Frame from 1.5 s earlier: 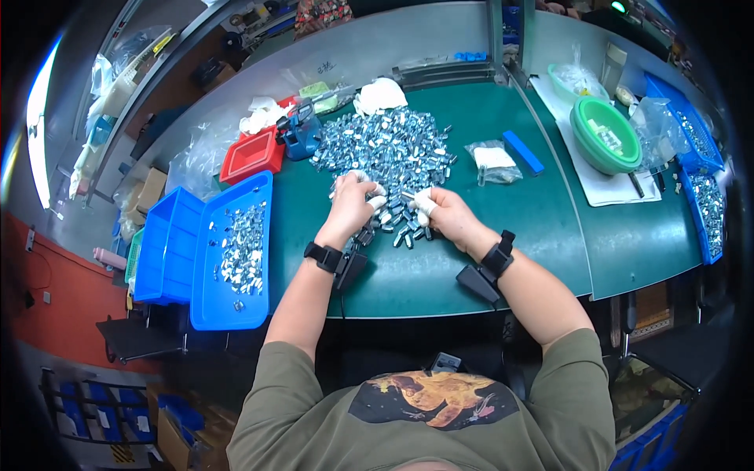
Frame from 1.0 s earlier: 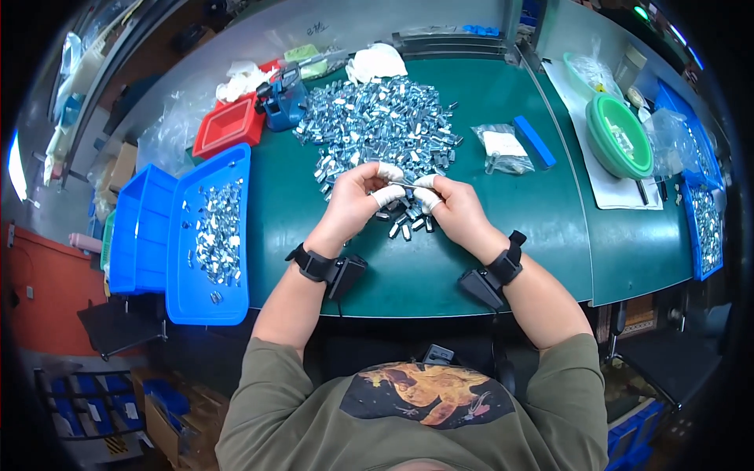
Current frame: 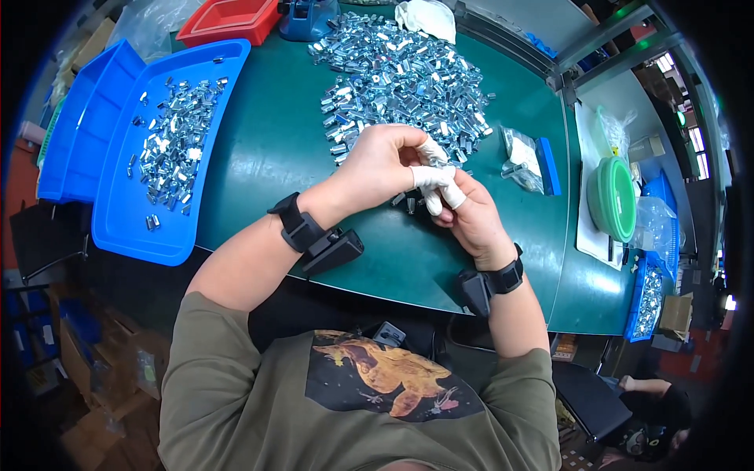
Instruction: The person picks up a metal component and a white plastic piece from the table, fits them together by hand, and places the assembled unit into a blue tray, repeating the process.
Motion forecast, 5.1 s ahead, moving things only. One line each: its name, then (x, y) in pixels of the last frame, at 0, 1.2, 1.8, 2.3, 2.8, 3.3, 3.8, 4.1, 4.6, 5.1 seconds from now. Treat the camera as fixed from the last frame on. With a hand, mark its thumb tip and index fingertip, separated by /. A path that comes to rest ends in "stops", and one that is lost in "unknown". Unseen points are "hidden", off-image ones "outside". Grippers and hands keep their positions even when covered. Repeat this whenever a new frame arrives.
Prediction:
small shiny metal shell: (443, 167) (431, 152) hidden hidden hidden hidden hidden hidden hidden hidden
small shiny metal shell: hidden hidden hidden hidden (420, 137) (437, 155) hidden hidden hidden hidden
small shiny metal shell: hidden hidden hidden hidden hidden hidden hidden hidden (419, 120) (437, 160)
left hand: (445, 180)/(440, 167) (429, 160)/(430, 149) (323, 100)/(321, 88) (331, 126)/(328, 108) (413, 149)/(414, 132) (432, 166)/(433, 154) (399, 101)/(395, 90) (379, 90)/(375, 77) (415, 122)/(410, 123) (433, 164)/(440, 151)
right hand: (449, 177)/(427, 180) (444, 169)/(439, 168) (444, 165)/(431, 175) (444, 159)/(432, 164) (444, 164)/(436, 164) (443, 171)/(434, 178) (449, 165)/(435, 176) (444, 166)/(434, 169) (447, 164)/(440, 161) (450, 165)/(441, 173)

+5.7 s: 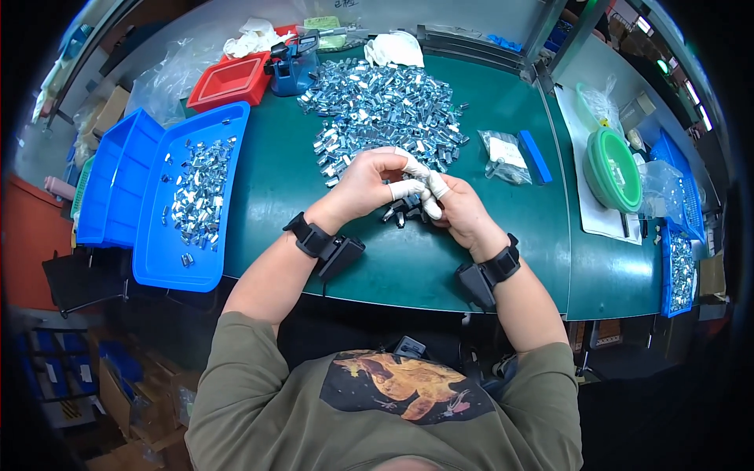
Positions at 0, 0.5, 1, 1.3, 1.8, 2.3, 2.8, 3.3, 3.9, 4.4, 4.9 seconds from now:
thin metal pin tool: (423, 169) (424, 160) (419, 164) (418, 162) (421, 163) (424, 164) (411, 179) (420, 169) (421, 175) (417, 176) (412, 176)
small shiny metal shell: hidden hidden hidden (412, 152) (424, 181) hidden hidden hidden hidden hidden hidden
small shiny metal shell: hidden hidden hidden hidden hidden hidden (402, 177) (413, 165) (417, 175) (412, 176) hidden
left hand: (415, 185)/(420, 172) (219, 170)/(214, 160) (371, 170)/(368, 165) (409, 152)/(414, 147) (416, 184)/(421, 170) (363, 173)/(363, 165) (398, 181)/(400, 172) (407, 167)/(410, 166) (415, 184)/(419, 170) (395, 178)/(398, 163) (286, 169)/(281, 157)
right hand: (431, 175)/(423, 190) (429, 166)/(423, 168) (428, 168)/(423, 168) (428, 170)/(424, 170) (429, 175)/(421, 191) (433, 170)/(425, 173) (424, 183)/(423, 179) (429, 174)/(422, 174) (434, 169)/(422, 179) (429, 180)/(421, 193) (421, 177)/(415, 184)

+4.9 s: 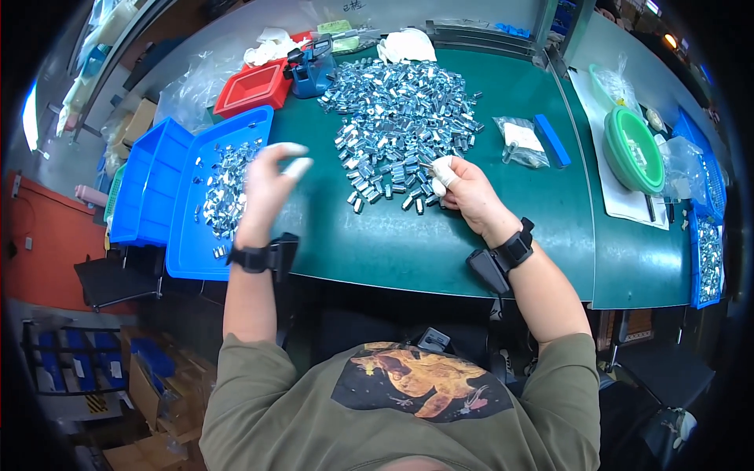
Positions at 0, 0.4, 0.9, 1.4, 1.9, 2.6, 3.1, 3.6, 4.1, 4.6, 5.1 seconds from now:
thin metal pin tool: (425, 165) (426, 158) (429, 159) (436, 166) hidden hidden (439, 152) (431, 161) (430, 173) (431, 161) (428, 158)
small shiny metal shell: hidden hidden (423, 155) (428, 163) (433, 160) (439, 175) hidden hidden hidden hidden hidden
small shiny metal shell: hidden hidden hidden hidden hidden hidden hidden (413, 150) (424, 172) hidden hidden
left hand: (304, 165)/(300, 154) (387, 165)/(389, 154) (415, 150)/(422, 143) (421, 166)/(427, 156) (425, 165)/(429, 156) (435, 183)/(430, 171) (400, 176)/(394, 170) (409, 153)/(408, 148) (422, 176)/(423, 166) (331, 126)/(324, 117) (348, 158)/(347, 140)
right hand: (434, 165)/(429, 172) (436, 162)/(433, 166) (439, 164)/(439, 163) (446, 164)/(440, 171) (443, 165)/(435, 176) (446, 167)/(434, 180) (448, 158)/(436, 167) (440, 167)/(435, 166) (440, 170)/(432, 185) (443, 163)/(434, 178) (438, 161)/(429, 172)

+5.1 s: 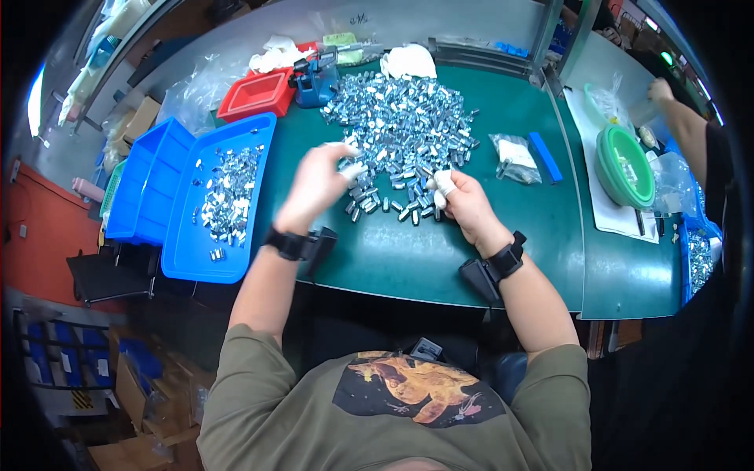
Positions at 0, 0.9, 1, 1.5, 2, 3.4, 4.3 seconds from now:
left hand: (349, 169)/(349, 152) (425, 185)/(427, 175) (430, 194)/(431, 183) (405, 157)/(401, 148) (405, 172)/(402, 166) (293, 169)/(287, 160) (411, 153)/(413, 152)

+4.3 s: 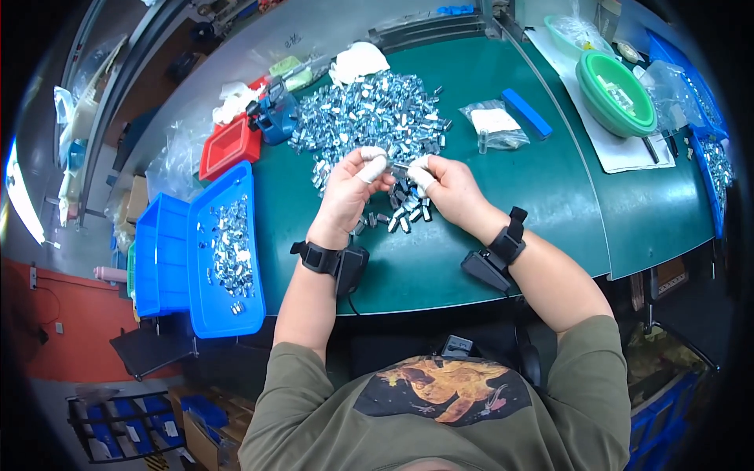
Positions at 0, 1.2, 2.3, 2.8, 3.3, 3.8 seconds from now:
thin metal pin tool: (401, 166) (415, 164) (417, 167) (418, 174) hidden hidden
small shiny metal shell: hidden hidden (399, 165) (407, 173) (417, 180) (415, 181)
left hand: (381, 160)/(384, 157) (394, 189)/(387, 180) (395, 167)/(397, 162) (405, 177)/(400, 169) (413, 191)/(407, 179) (412, 191)/(406, 182)
right hand: (415, 173)/(413, 174) (423, 170)/(416, 176) (425, 175)/(422, 174) (425, 168)/(420, 180) (426, 171)/(422, 190) (424, 170)/(421, 190)

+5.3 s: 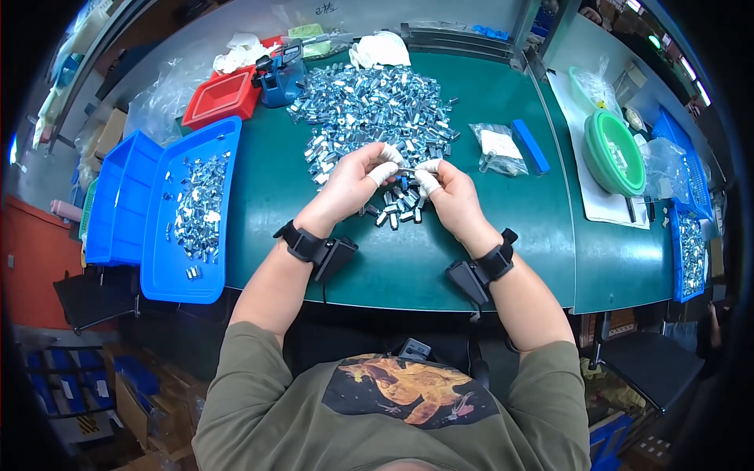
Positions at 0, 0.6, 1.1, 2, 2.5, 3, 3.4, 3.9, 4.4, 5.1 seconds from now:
thin metal pin tool: (408, 171) (411, 172) (414, 174) (412, 187) (402, 171) (405, 164) (404, 172) (409, 184) (417, 174) (428, 162)
small shiny metal shell: (398, 166) (414, 182) hidden hidden hidden hidden hidden hidden hidden hidden
small shiny metal shell: hidden hidden hidden hidden hidden hidden (396, 167) (403, 185) (412, 182) hidden
left hand: (396, 169)/(398, 164) (409, 189)/(409, 164) (391, 204)/(385, 190) (399, 195)/(402, 180) (225, 165)/(219, 160) (378, 190)/(376, 182) (394, 168)/(396, 164) (396, 192)/(399, 180) (408, 192)/(406, 181) (389, 169)/(385, 159)
right hand: (419, 173)/(417, 174) (422, 176)/(416, 194) (422, 171)/(415, 181) (420, 182)/(415, 200) (412, 174)/(404, 188) (415, 168)/(405, 173) (413, 176)/(409, 179) (413, 187)/(410, 201) (423, 176)/(412, 184) (435, 163)/(427, 180)

